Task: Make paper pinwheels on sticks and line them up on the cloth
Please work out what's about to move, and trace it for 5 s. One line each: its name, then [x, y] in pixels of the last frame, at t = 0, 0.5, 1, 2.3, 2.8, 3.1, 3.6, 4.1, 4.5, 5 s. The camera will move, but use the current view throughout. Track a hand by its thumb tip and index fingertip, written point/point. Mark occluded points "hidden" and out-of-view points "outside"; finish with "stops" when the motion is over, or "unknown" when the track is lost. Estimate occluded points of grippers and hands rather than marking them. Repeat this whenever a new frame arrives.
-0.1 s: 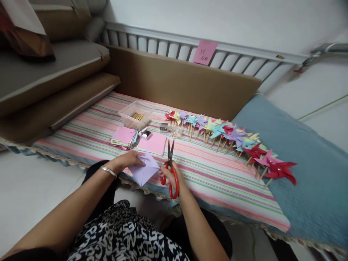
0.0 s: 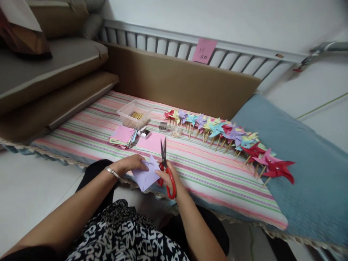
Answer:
lavender paper square: [147, 173] [157, 160] [136, 150] [137, 151] [137, 151] [137, 150] [128, 148] [148, 176] [155, 161] [145, 153]
red-handled scissors: [166, 170] [172, 166] [161, 178] [160, 181] [160, 182] [160, 182] [170, 177] [167, 168] [175, 164] [171, 164]
left hand: [149, 170]/[149, 168] [155, 157]/[157, 157] [140, 148]/[137, 146] [141, 150]/[139, 148] [140, 150]/[138, 148] [140, 150]/[139, 148] [132, 148]/[130, 145] [149, 175]/[149, 173] [150, 157]/[151, 157] [149, 153]/[147, 149]
right hand: [157, 170]/[159, 163] [163, 163]/[165, 156] [151, 177]/[151, 169] [150, 181]/[151, 183] [150, 182]/[151, 184] [150, 182]/[151, 185] [163, 179]/[160, 170] [159, 171]/[159, 161] [168, 163]/[169, 156] [164, 165]/[165, 158]

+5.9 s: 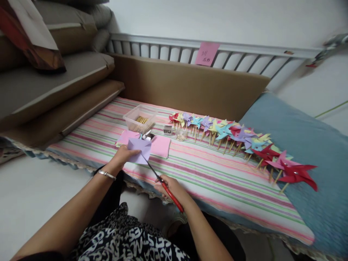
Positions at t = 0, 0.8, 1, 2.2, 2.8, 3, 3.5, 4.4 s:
lavender paper square: [139, 151] [140, 152] [141, 152] [142, 153] [133, 147] [144, 163] [158, 172] [142, 149]
red-handled scissors: [163, 184] [161, 185] [161, 184] [162, 183] [172, 185] [178, 175] [177, 171] [167, 184]
left hand: [142, 151]/[139, 149] [142, 153]/[141, 151] [143, 153]/[142, 151] [144, 154]/[144, 150] [137, 150]/[136, 147] [145, 164]/[146, 160] [157, 167]/[160, 166] [146, 151]/[143, 149]
right hand: [155, 186]/[156, 183] [151, 185]/[152, 184] [151, 184]/[152, 183] [151, 184]/[152, 183] [164, 188]/[162, 181] [169, 174]/[169, 168] [168, 172]/[169, 164] [159, 185]/[158, 180]

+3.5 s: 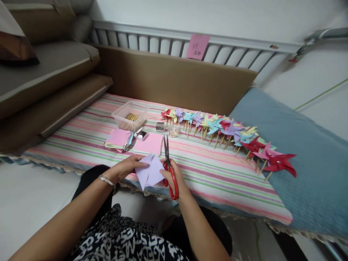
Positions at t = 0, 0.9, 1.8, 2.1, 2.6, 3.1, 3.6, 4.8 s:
lavender paper square: [150, 171] [133, 148] [136, 152] [136, 152] [136, 152] [125, 143] [139, 143] [155, 124]
red-handled scissors: [169, 169] [160, 183] [161, 184] [160, 184] [160, 183] [159, 184] [193, 163] [187, 156]
left hand: [148, 166]/[152, 164] [136, 150]/[134, 148] [139, 153]/[137, 150] [139, 154]/[137, 150] [139, 154]/[138, 149] [129, 148]/[127, 145] [137, 145]/[136, 141] [154, 125]/[157, 125]
right hand: [160, 171]/[161, 162] [151, 184]/[150, 179] [150, 185]/[149, 182] [150, 184]/[149, 182] [150, 185]/[150, 183] [158, 181]/[155, 189] [190, 163]/[191, 158] [158, 124]/[160, 124]

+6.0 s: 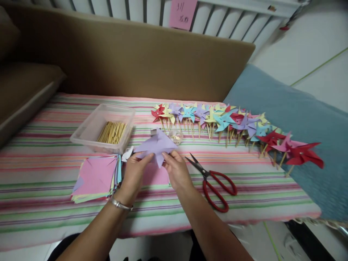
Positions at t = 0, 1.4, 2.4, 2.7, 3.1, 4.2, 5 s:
lavender paper square: [157, 147] [152, 152] [143, 151] [148, 152] [153, 156] [155, 157] [159, 161]
left hand: [154, 153]/[154, 151] [145, 151]/[147, 142] [143, 151]/[143, 146] [148, 152]/[146, 150] [154, 155]/[152, 152] [158, 158]/[155, 154] [162, 163]/[159, 160]
right hand: [166, 151]/[167, 147] [166, 161]/[155, 163] [149, 168]/[144, 167] [149, 165]/[147, 166] [155, 160]/[156, 162] [158, 159]/[158, 161] [161, 162]/[161, 150]

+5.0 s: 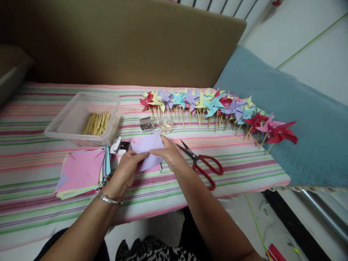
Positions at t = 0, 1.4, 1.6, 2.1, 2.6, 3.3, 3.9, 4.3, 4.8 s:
lavender paper square: [148, 150] [139, 145] [141, 146] [143, 148] [144, 150] [143, 150] [150, 158] [152, 162] [152, 153]
left hand: [151, 152]/[148, 149] [140, 148]/[139, 145] [142, 149]/[142, 147] [145, 150]/[143, 150] [147, 152]/[145, 151] [145, 151]/[143, 150] [150, 160]/[149, 160] [153, 165]/[153, 163] [150, 153]/[146, 148]
right hand: [150, 151]/[150, 139] [144, 151]/[144, 152] [143, 151]/[145, 154] [145, 152]/[148, 156] [148, 153]/[150, 156] [151, 144]/[154, 139] [153, 157]/[153, 156] [153, 161]/[154, 161] [153, 151]/[153, 150]

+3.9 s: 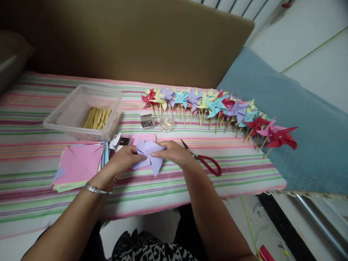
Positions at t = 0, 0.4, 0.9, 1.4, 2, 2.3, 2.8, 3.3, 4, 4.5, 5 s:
lavender paper square: [149, 155] [151, 159] [152, 150] [148, 145] [143, 146] [138, 143] [135, 143] [137, 144] [141, 146] stops
left hand: [149, 158]/[148, 157] [152, 162]/[152, 160] [149, 150]/[146, 145] [149, 144]/[148, 143] [144, 144]/[142, 143] [139, 141]/[136, 138] [136, 141]/[134, 138] [140, 143]/[139, 142] [144, 146]/[144, 144] stops
right hand: [153, 155]/[152, 153] [152, 158]/[153, 159] [152, 148]/[153, 147] [148, 141]/[149, 140] [149, 141]/[151, 139] [148, 144]/[150, 134] [148, 150]/[141, 148] [143, 152]/[144, 153] [144, 147]/[149, 151] [145, 147]/[147, 149] [145, 144]/[147, 147]

